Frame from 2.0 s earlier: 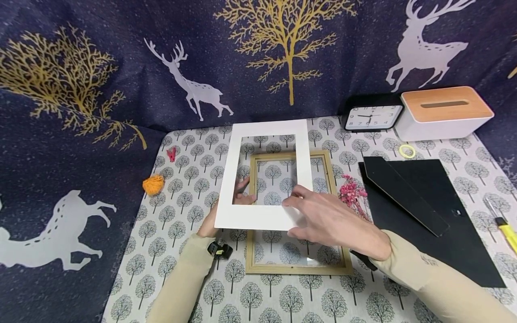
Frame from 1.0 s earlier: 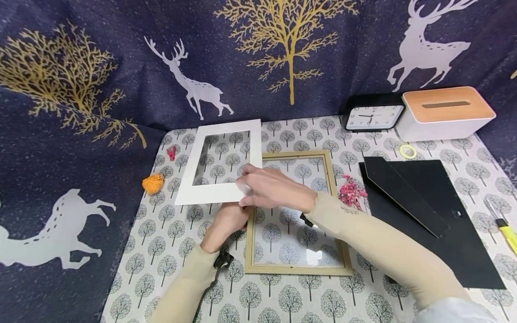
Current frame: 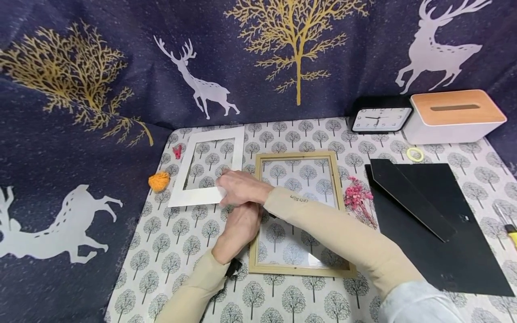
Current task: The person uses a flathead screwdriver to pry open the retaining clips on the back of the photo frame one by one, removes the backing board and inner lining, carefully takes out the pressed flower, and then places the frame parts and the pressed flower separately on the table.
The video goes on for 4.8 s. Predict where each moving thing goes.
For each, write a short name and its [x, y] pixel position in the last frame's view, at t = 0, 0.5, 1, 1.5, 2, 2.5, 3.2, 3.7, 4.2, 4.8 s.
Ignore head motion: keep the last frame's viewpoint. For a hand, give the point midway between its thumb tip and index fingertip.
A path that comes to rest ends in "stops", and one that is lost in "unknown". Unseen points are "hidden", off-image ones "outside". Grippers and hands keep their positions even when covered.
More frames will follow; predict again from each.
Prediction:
right hand: [221, 203] [223, 197] [225, 190] [251, 195] [286, 230] [303, 265] [301, 262] [306, 261] [304, 263] [291, 270]

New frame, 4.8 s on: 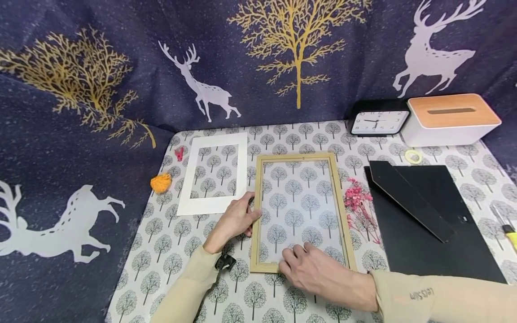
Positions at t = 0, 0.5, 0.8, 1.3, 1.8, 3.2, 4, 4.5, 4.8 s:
wooden photo frame: [300, 211] [300, 211] [300, 211] [300, 211] [300, 211] [302, 217] [302, 217] [302, 219] [301, 226]
clear plastic sheet: [300, 210] [300, 209] [301, 209] [300, 209] [300, 209] [303, 214] [310, 218] [339, 168] [327, 159]
left hand: [259, 203] [258, 203] [259, 203] [258, 203] [259, 203] [257, 208] [258, 209] [258, 213] [257, 219]
right hand: [292, 269] [316, 256] [321, 249] [340, 241] [342, 248] [344, 246] [362, 244] [386, 193] [376, 158]

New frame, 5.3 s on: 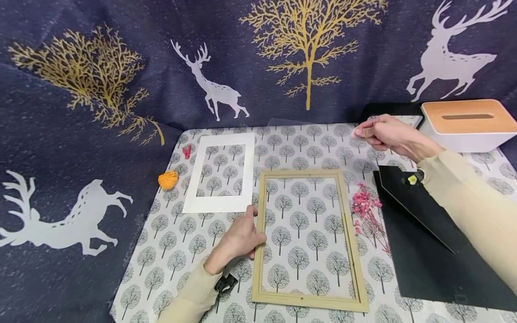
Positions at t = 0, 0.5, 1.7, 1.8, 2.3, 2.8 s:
wooden photo frame: [306, 235] [305, 238] [307, 246] stops
clear plastic sheet: [312, 137] [302, 139] [302, 144] [302, 145] [301, 150] hidden
left hand: [260, 227] [260, 229] [261, 239] stops
right hand: [354, 134] [340, 127] stops

